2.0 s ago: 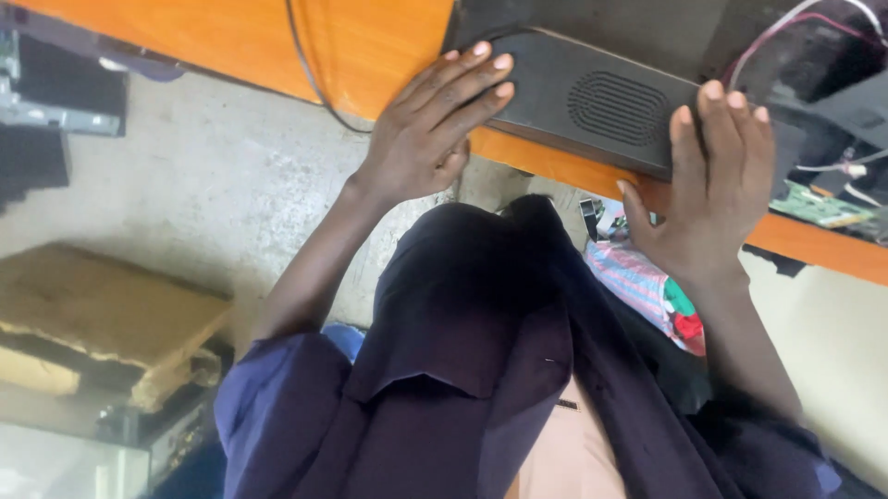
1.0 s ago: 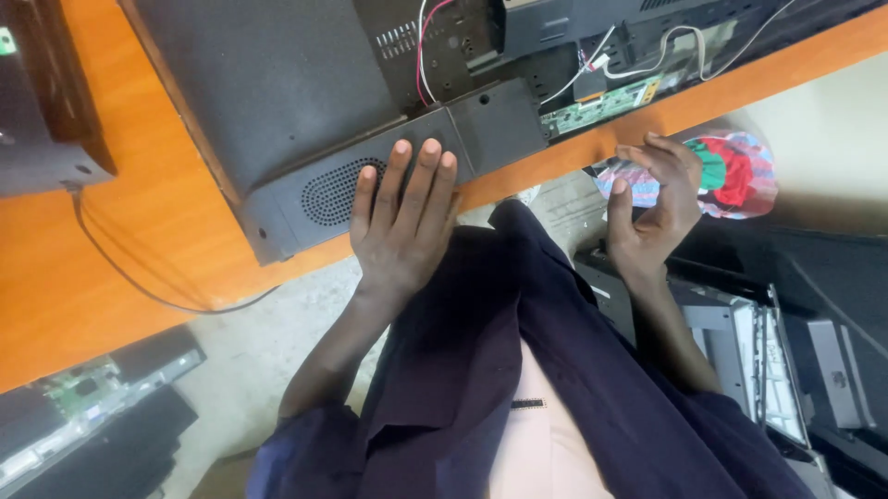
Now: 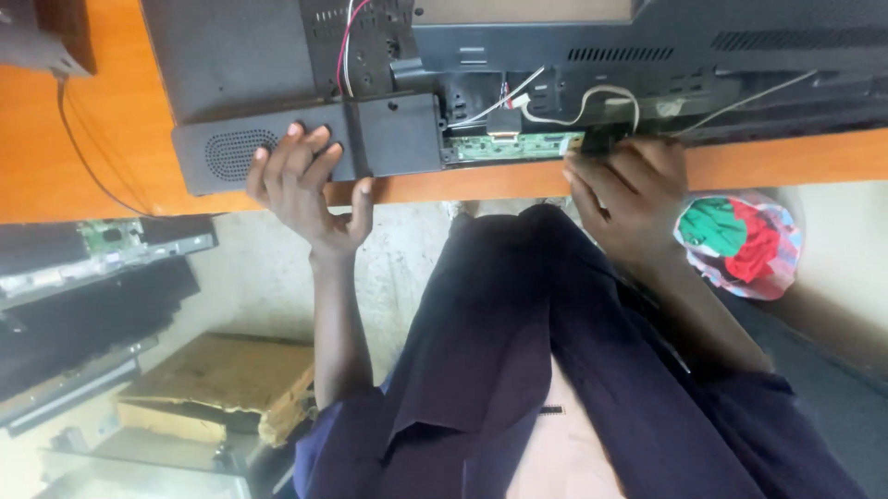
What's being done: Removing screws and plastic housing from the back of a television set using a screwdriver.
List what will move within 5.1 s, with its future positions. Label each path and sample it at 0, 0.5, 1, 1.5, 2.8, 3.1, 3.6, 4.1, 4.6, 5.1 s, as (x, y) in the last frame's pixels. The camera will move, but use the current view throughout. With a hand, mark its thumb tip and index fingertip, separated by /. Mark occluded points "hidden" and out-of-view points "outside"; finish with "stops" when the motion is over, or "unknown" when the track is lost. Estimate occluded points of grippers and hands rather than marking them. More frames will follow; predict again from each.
long black plastic speaker housing: (680, 39) (680, 39) (680, 39) (680, 39) outside (686, 37) (686, 49) (677, 65) (667, 81) (663, 92)
left hand: (374, 187)/(337, 147) (355, 177)/(333, 148) (349, 185)/(328, 152) (359, 178)/(333, 141) (344, 191)/(331, 165) (345, 191)/(331, 163) (345, 194)/(331, 165) (344, 196)/(330, 165) (346, 194)/(330, 164) (365, 187)/(346, 154)
right hand: (567, 169)/(563, 162) (567, 154)/(547, 154) (537, 199)/(528, 183) (625, 215)/(625, 196) (848, 44)/outside (825, 97)/outside (823, 100)/outside unknown

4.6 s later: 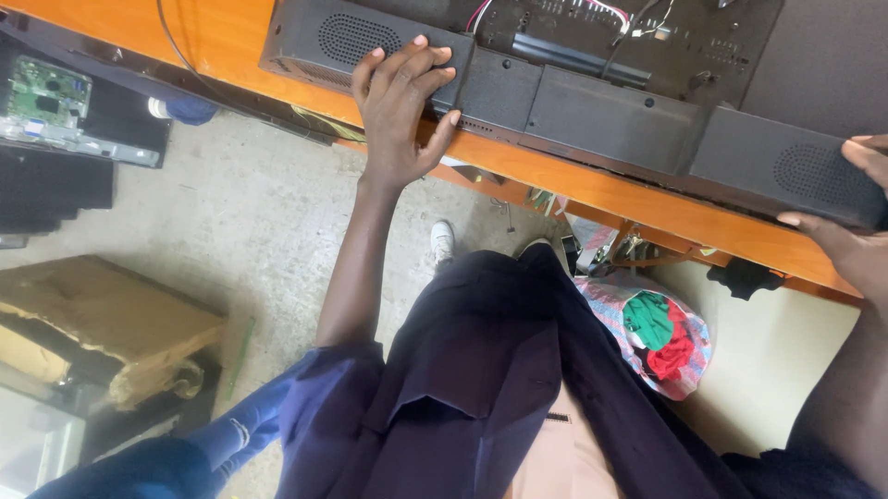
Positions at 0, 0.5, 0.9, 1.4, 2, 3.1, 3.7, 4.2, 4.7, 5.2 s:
long black plastic speaker housing: (715, 146) (713, 149) (719, 154) (735, 158) (750, 160) (719, 164) (729, 162) (739, 164) (729, 163) (730, 163)
left hand: (458, 105)/(454, 76) (475, 108)/(473, 74) (562, 149)/(596, 119) (584, 159)/(595, 117) (580, 157)/(593, 115) (587, 159)/(594, 121) (587, 160)/(595, 122) (583, 159)/(600, 119) (580, 156)/(598, 119) (585, 161)/(598, 118)
right hand: (792, 216)/(852, 148) (765, 217)/(845, 139) (761, 214)/outside (843, 245)/outside (858, 247)/outside (819, 234)/outside (825, 231)/outside (828, 241)/outside (803, 239)/outside (804, 237)/outside

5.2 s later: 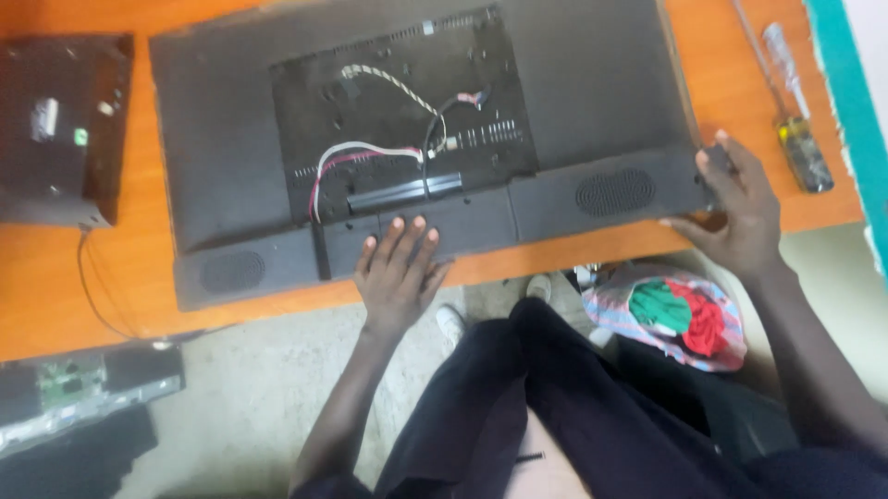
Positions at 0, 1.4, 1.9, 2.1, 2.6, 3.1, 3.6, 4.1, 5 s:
long black plastic speaker housing: (562, 201) (532, 217) (516, 227) (496, 247) (498, 243) (410, 282) (410, 282) (541, 220) (538, 221)
left hand: (450, 260)/(434, 231) (418, 272)/(403, 240) (389, 279)/(390, 257) (355, 299)/(366, 274) (353, 292)/(362, 269) (359, 285)/(362, 264) (365, 283)/(367, 260) (368, 281)/(366, 266) (445, 265)/(421, 241)
right hand: (663, 221)/(700, 156) (475, 262)/(486, 224) (473, 271)/(483, 230) (460, 282)/(462, 238) (443, 300)/(429, 244) (478, 314)/(490, 301) (405, 256)/(392, 261) (524, 262)/(503, 184) (496, 272)/(472, 205)

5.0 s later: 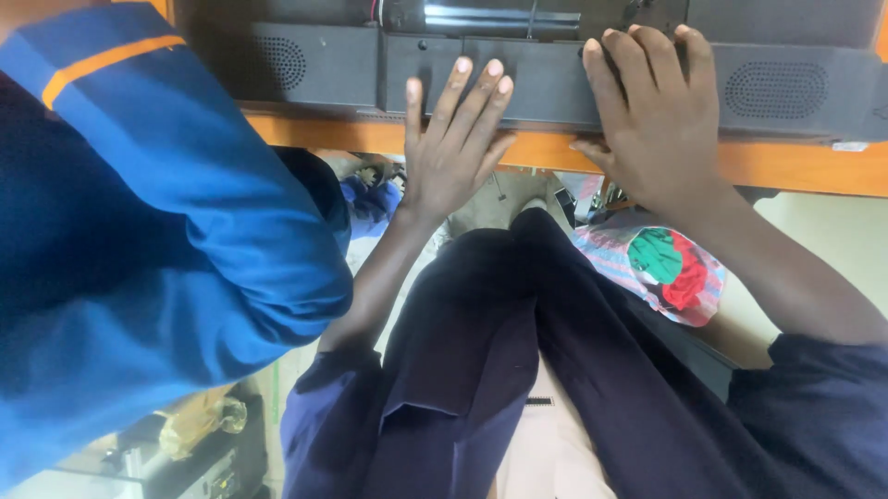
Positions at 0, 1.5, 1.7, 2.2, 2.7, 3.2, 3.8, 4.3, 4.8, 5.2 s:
long black plastic speaker housing: (680, 86) (635, 83) (640, 87) (659, 91) (667, 86) (675, 91) (676, 85) (664, 69) (614, 62) (561, 50)
left hand: (514, 130)/(503, 86) (432, 131)/(428, 101) (418, 124)/(379, 19) (400, 81)/(360, 23) (376, 79)/(354, 45) (379, 72)/(357, 46) (380, 70)/(358, 47) (439, 132)/(431, 27) (405, 82)/(412, 23) (394, 85)/(386, 57)
right hand: (577, 151)/(598, 45) (452, 137)/(453, 58) (442, 143)/(467, 46) (464, 142)/(471, 47) (472, 140)/(462, 52) (453, 131)/(483, 31) (452, 128)/(492, 40) (470, 113)/(478, 35) (465, 114)/(477, 43) (455, 111)/(476, 43)

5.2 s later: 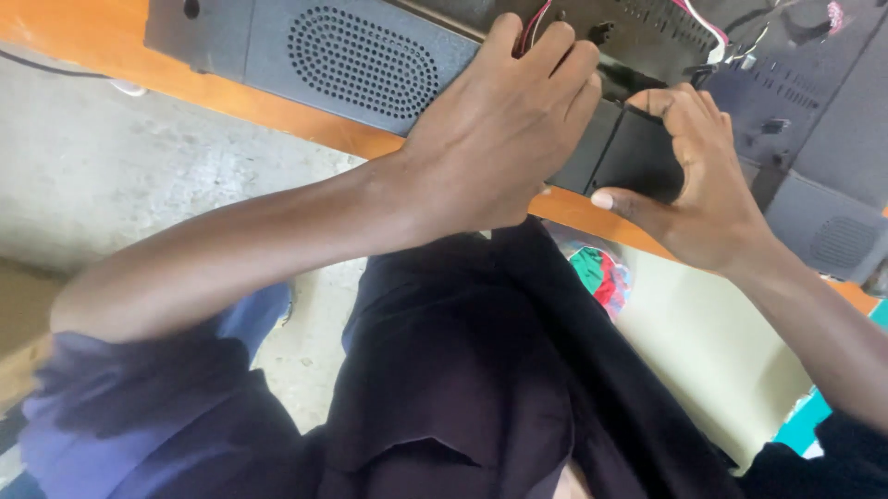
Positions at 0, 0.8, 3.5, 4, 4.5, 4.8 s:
clear-handled screwdriver: hidden hidden outside (875, 270) (756, 291) (729, 283)
left hand: (529, 137)/(540, 107) (543, 137)/(542, 101) (541, 189)/(615, 75) (692, 276)/(697, 147) (652, 219)/(724, 133) (693, 242)/(724, 137)
right hand: (594, 195)/(627, 113) (591, 192)/(627, 113) outside unknown

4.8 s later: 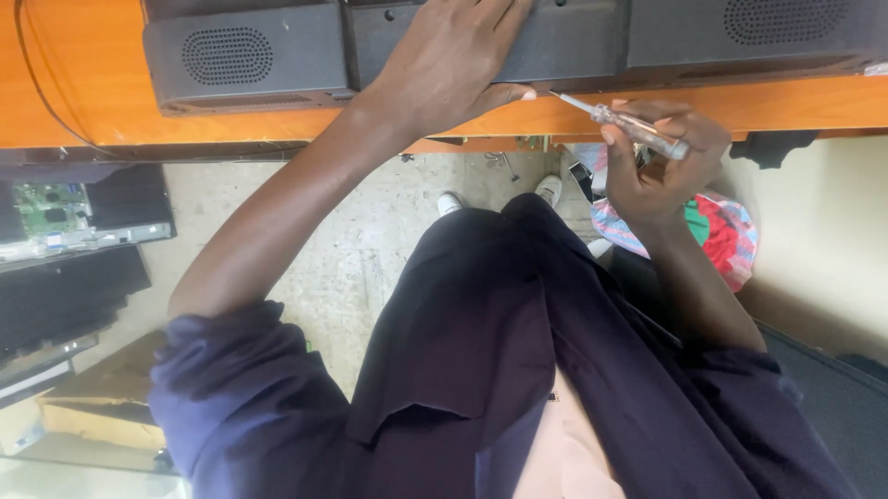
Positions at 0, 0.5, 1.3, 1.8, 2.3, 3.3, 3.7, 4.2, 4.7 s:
clear-handled screwdriver: (624, 123) (628, 129) (746, 120) (713, 132) (774, 133) (841, 77) outside outside outside
right hand: (609, 124)/(664, 127) (622, 129)/(667, 133) (744, 118)/(798, 126) (708, 133)/(745, 144) (773, 132)/(814, 150) (817, 57)/(852, 57) outside outside outside

